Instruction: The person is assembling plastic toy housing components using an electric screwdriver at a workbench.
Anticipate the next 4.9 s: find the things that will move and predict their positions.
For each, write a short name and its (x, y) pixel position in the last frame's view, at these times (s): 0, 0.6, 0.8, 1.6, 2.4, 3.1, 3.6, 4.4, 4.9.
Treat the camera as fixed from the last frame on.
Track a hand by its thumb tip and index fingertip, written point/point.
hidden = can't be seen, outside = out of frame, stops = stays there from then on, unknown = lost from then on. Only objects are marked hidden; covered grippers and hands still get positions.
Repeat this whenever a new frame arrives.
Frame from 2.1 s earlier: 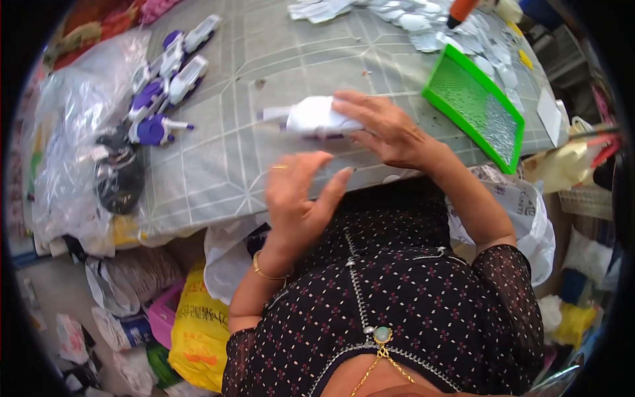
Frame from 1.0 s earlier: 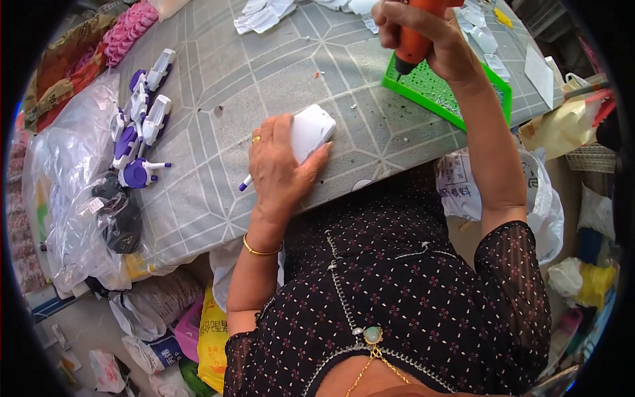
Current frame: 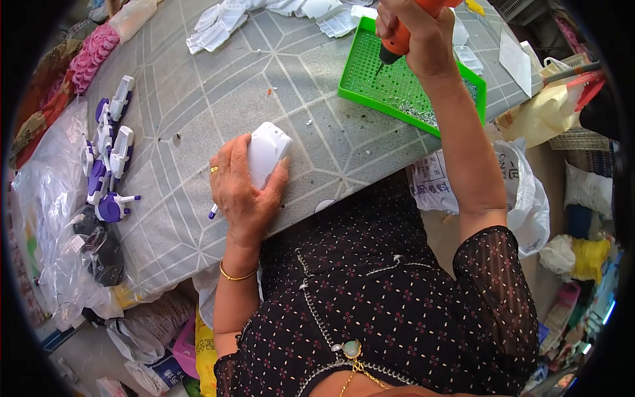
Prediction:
white and purple toy walkie-talkie: (260, 158) (261, 157) (260, 158) (264, 156) (265, 156) (266, 155) (267, 155) (206, 196) hidden
orange electric screwdriver: (417, 16) (415, 11) (429, 7) (286, 50) (290, 55) (307, 76) (256, 77) outside outside
left hand: (280, 163)/(249, 137) (282, 163)/(250, 134) (281, 164)/(250, 136) (285, 164)/(253, 134) (286, 162)/(255, 134) (287, 163)/(253, 133) (287, 163)/(254, 133) (233, 200)/(189, 183) (224, 292)/(202, 293)
right hand: outside/(385, 2) outside outside (235, 26)/(265, 37) (240, 42)/(266, 53) (258, 60)/(286, 70) (213, 95)/(240, 92) outside (139, 139)/(130, 137)

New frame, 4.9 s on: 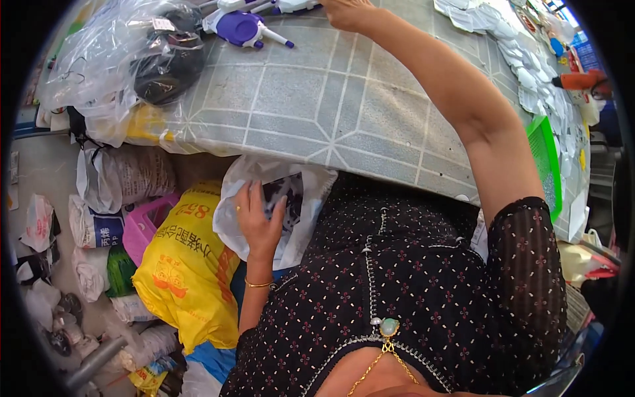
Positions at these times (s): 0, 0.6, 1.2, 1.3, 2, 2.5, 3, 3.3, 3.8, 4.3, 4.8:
white and purple toy walkie-talkie: (296, 4) (401, 96) (415, 117) (412, 116) (433, 127) (425, 122) (420, 118) (423, 118) (422, 116) (432, 124) (427, 121)
white plastic battery cover: hidden hidden hidden hidden (465, 157) (438, 132) (421, 135) (446, 127) (424, 130) (433, 139) (429, 134)
left hand: (280, 198)/(256, 182) (354, 76)/(386, 71) (386, 80)/(426, 93) (383, 80)/(423, 93) (402, 86)/(438, 98) (390, 82)/(430, 90) (382, 83)/(426, 92) (382, 83)/(428, 94) (386, 83)/(427, 92) (398, 85)/(438, 102) (390, 80)/(437, 98)
right hand: (328, 7)/outside (408, 134)/(409, 114) (551, 143)/(556, 137) (547, 143)/(552, 131) (492, 152)/(488, 139) (440, 152)/(444, 115) (424, 165)/(430, 131) (463, 140)/(469, 124) (436, 161)/(437, 142) (445, 171)/(442, 156) (438, 169)/(436, 151)

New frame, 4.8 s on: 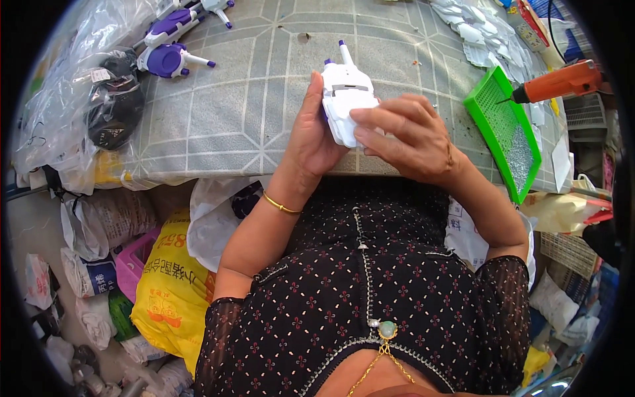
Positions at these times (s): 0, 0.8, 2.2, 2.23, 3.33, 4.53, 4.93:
white and purple toy walkie-talkie: (348, 103) (351, 109) (351, 103) (350, 104) (386, 86) (410, 101) (411, 101)
orange electric screwdriver: (562, 82) (562, 82) (562, 82) (562, 82) (562, 82) (582, 115) (564, 110)
white plastic battery cover: (351, 116) (360, 125) (356, 122) (356, 123) (387, 93) (394, 99) (393, 99)
left hand: (303, 73)/(359, 76) (312, 78)/(361, 78) (320, 81)/(356, 80) (320, 81)/(356, 79) (368, 139)/(370, 132) (397, 122)/(386, 80) (395, 121)/(384, 79)
right hand: (373, 150)/(359, 132) (378, 160)/(368, 115) (385, 146)/(364, 126) (385, 146)/(364, 126) (400, 112)/(403, 74) (571, 102)/(570, 97) (542, 83)/(547, 84)

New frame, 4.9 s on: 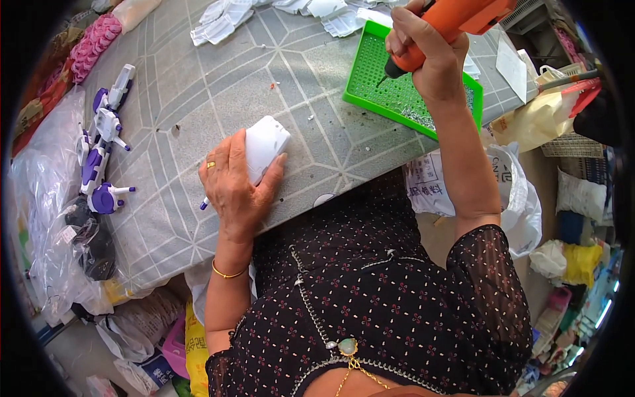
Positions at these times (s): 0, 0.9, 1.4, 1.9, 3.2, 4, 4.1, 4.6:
white and purple toy walkie-talkie: (256, 152) (259, 148) (288, 155) (288, 155) (288, 155) (257, 155) (257, 154) (258, 147)
orange electric screwdriver: (443, 22) outside (463, 8) outside outside outside outside outside
green screw tray: (412, 83) (412, 83) (413, 90) (391, 74) (358, 54) (369, 52) stops
left hand: (278, 161)/(243, 132) (272, 161)/(232, 133) (346, 61)/(322, 49) (314, 39)/(310, 45) (290, 54)/(290, 60) (286, 168)/(244, 122) (286, 165)/(244, 121) (287, 161)/(250, 126)
right hand: (397, 10)/(409, 4) (363, 13)/(373, 17) outside outside outside outside outside outside

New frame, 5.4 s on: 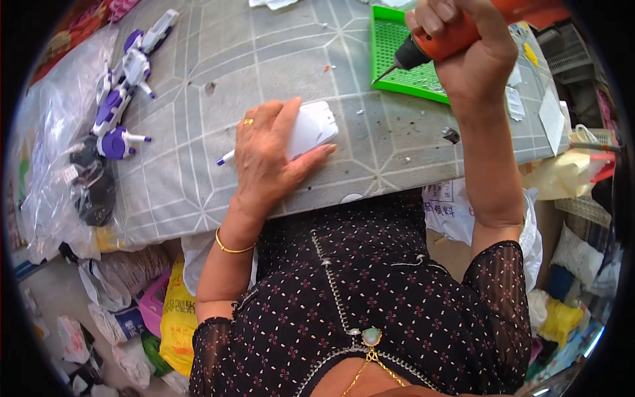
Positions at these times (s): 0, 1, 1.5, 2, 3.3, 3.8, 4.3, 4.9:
white and purple toy walkie-talkie: (135, 66) (135, 66) (135, 66) (135, 66) (132, 72) (155, 228) (158, 189) (153, 185)
orange electric screwdriver: (471, 22) (441, 31) (431, 33) (411, 31) outside stops
white plastic battery cover: hidden hidden hidden hidden hidden hidden outside (182, 169)
left hand: (326, 149)/(296, 100) (327, 142)/(305, 106) (327, 144)/(305, 106) (328, 144)/(307, 105) (214, 255)/(203, 243) (144, 198)/(197, 180) (157, 181)/(183, 142) (162, 179)/(174, 141)
right hand: outside (364, 13)/(373, 5) (346, 19)/(363, 21) (315, 32)/(345, 41) (156, 81)/(166, 70) (213, 164)/(209, 156) outside (203, 166)/(182, 143)

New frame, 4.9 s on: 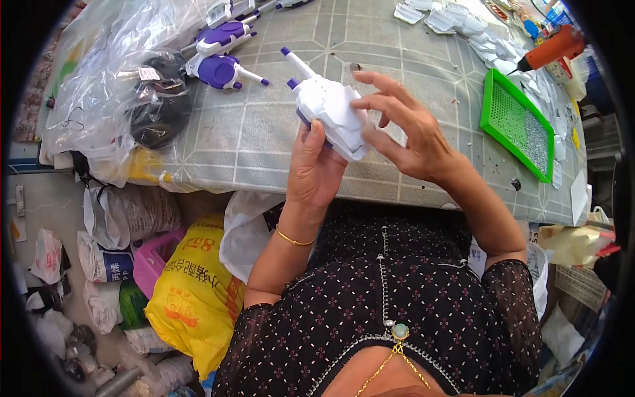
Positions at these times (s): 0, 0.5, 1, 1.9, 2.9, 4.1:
white and purple toy walkie-talkie: (331, 117) (365, 138) (378, 143) (385, 150) (413, 128) (458, 143)
orange electric screwdriver: (552, 50) (552, 50) (552, 50) (552, 50) (552, 50) (578, 105)
white plastic battery cover: (343, 121) (369, 152) (382, 164) (385, 175) (403, 136) (433, 138)
left hand: (311, 120)/(321, 94) (344, 144)/(349, 111) (347, 147)/(349, 112) (339, 157)/(365, 117) (390, 153)/(380, 127) (431, 160)/(426, 117)
right hand: (367, 129)/(359, 99) (388, 174)/(381, 134) (396, 190)/(394, 148) (392, 212)/(399, 148) (400, 164)/(406, 114) (552, 48)/(561, 48)

